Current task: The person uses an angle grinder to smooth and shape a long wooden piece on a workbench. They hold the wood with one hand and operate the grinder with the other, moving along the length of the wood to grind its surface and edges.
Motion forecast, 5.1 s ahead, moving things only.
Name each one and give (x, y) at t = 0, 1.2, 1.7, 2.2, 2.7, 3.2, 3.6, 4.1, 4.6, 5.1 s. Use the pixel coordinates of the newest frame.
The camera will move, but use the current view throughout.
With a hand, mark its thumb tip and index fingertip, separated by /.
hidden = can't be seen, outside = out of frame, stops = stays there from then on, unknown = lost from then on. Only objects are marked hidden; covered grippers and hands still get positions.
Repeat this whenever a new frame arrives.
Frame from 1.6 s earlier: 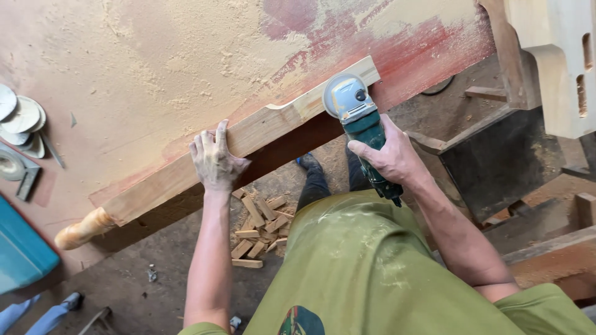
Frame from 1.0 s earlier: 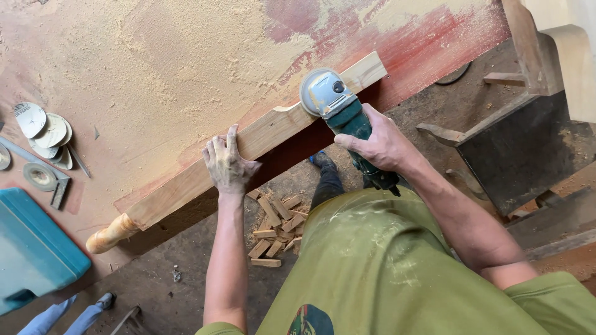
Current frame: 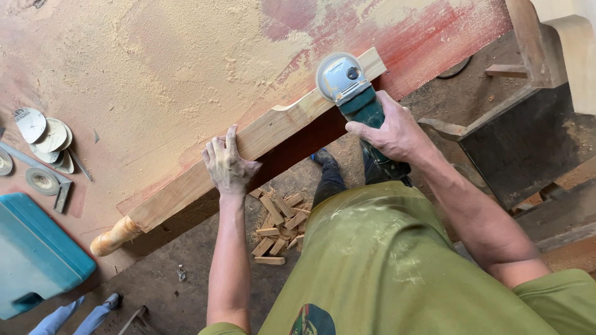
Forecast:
teal angle grinder: (361, 111) (353, 130) (359, 126) (349, 125) (358, 121) (353, 134) (358, 131) (355, 135) (360, 134) (375, 128)
left hand: (252, 157)/(234, 126) (261, 153)/(235, 127) (254, 154)/(235, 127) (262, 152)/(235, 127) (263, 152)/(234, 128) (254, 152)/(235, 126) (253, 154)/(235, 126) (251, 154)/(236, 126) (259, 153)/(235, 126) (258, 154)/(234, 127)
right hand: (347, 126)/(365, 108) (340, 146)/(354, 128) (343, 141)/(359, 124) (335, 141)/(349, 123) (343, 137)/(360, 120) (341, 149)/(354, 132) (343, 146)/(360, 128) (341, 151)/(355, 133) (346, 150)/(361, 132) (357, 141)/(373, 123)

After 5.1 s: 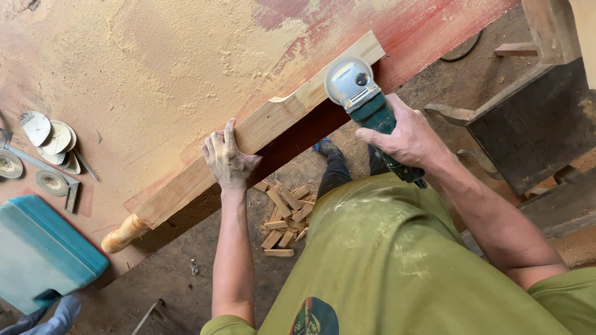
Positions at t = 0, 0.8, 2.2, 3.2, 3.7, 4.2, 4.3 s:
teal angle grinder: (373, 116) (410, 92) (369, 130) (382, 140) (312, 161) (329, 140) (337, 135)
long wooden leg with turned end: (249, 140) (250, 137) (271, 129) (280, 120) (285, 114) stops
left hand: (258, 148)/(232, 122) (260, 147)/(233, 122) (307, 136)/(272, 94) (294, 151)/(246, 118) (314, 154)/(312, 149) (334, 138)/(329, 134) (347, 133)/(339, 127)
right hand: (355, 131)/(372, 111) (390, 102)/(413, 87) (347, 141)/(366, 126) (360, 154)/(378, 140) (297, 179)/(312, 157) (325, 159)/(333, 140) (333, 151)/(341, 134)

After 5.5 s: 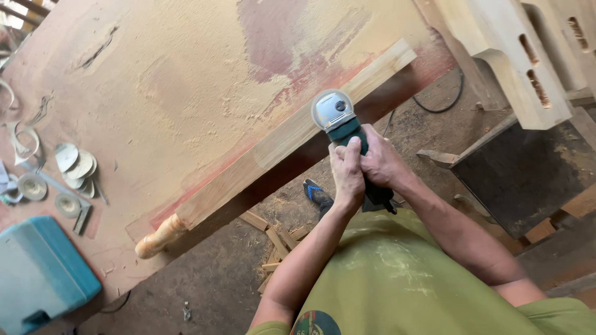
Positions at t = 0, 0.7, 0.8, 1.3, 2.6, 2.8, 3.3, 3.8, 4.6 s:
teal angle grinder: (349, 141) (311, 173) (305, 176) (288, 177) (317, 153) (295, 167) (260, 196) (235, 214) (200, 240)
left hand: (355, 138)/(350, 141) (313, 167)/(313, 171) (306, 173)/(307, 175) (291, 174)/(292, 173) (318, 149)/(317, 152) (295, 164)/(297, 166) (254, 194)/(262, 193) (228, 212)/(240, 207) (189, 242)/(203, 234)
right hand: (343, 149)/(351, 138) (301, 181)/(310, 169) (294, 185)/(304, 174) (277, 190)/(289, 176) (307, 159)/(317, 148) (283, 176)/(295, 163) (248, 203)/(261, 191) (222, 223)/(238, 210) (192, 246)/(207, 234)

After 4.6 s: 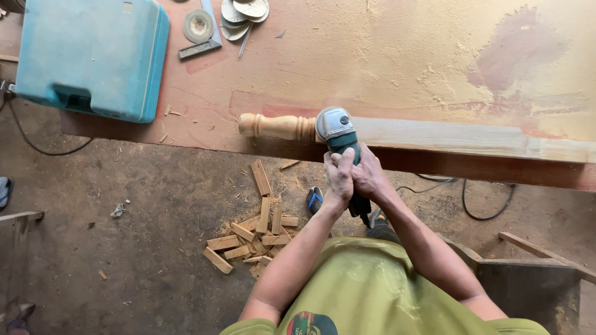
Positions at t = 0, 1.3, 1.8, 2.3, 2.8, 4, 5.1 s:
teal angle grinder: (346, 154) (352, 165) (386, 173) (412, 178) (433, 181) (509, 188) (501, 185)
left hand: (352, 148)/(343, 152) (360, 158)/(353, 161) (395, 169)/(381, 171) (423, 175)/(410, 178) (445, 180)/(429, 180) (522, 189)/(499, 188) (514, 186)/(491, 186)
right hand: (338, 154)/(347, 155) (343, 170)/(353, 164) (376, 175)/(385, 171) (403, 179)/(411, 175) (428, 181)/(433, 180) (509, 188)/(506, 186) (499, 183)/(495, 181)

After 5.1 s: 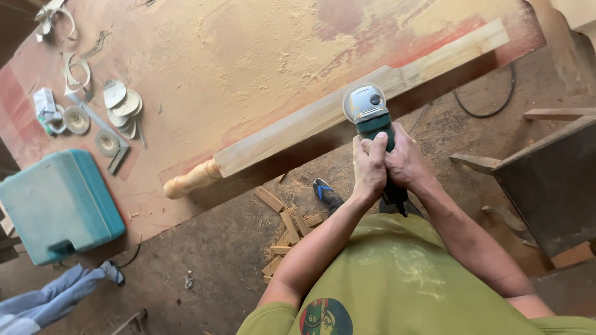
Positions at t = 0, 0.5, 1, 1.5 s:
teal angle grinder: (377, 138) (325, 156) (283, 174) (249, 190)
left hand: (383, 135)/(376, 140) (327, 150)/(326, 156) (282, 169)/(288, 171) (246, 189)/(256, 186)
right hand: (367, 141)/(376, 134) (312, 160)/(325, 150) (271, 180)/(287, 169) (237, 200)/(256, 189)

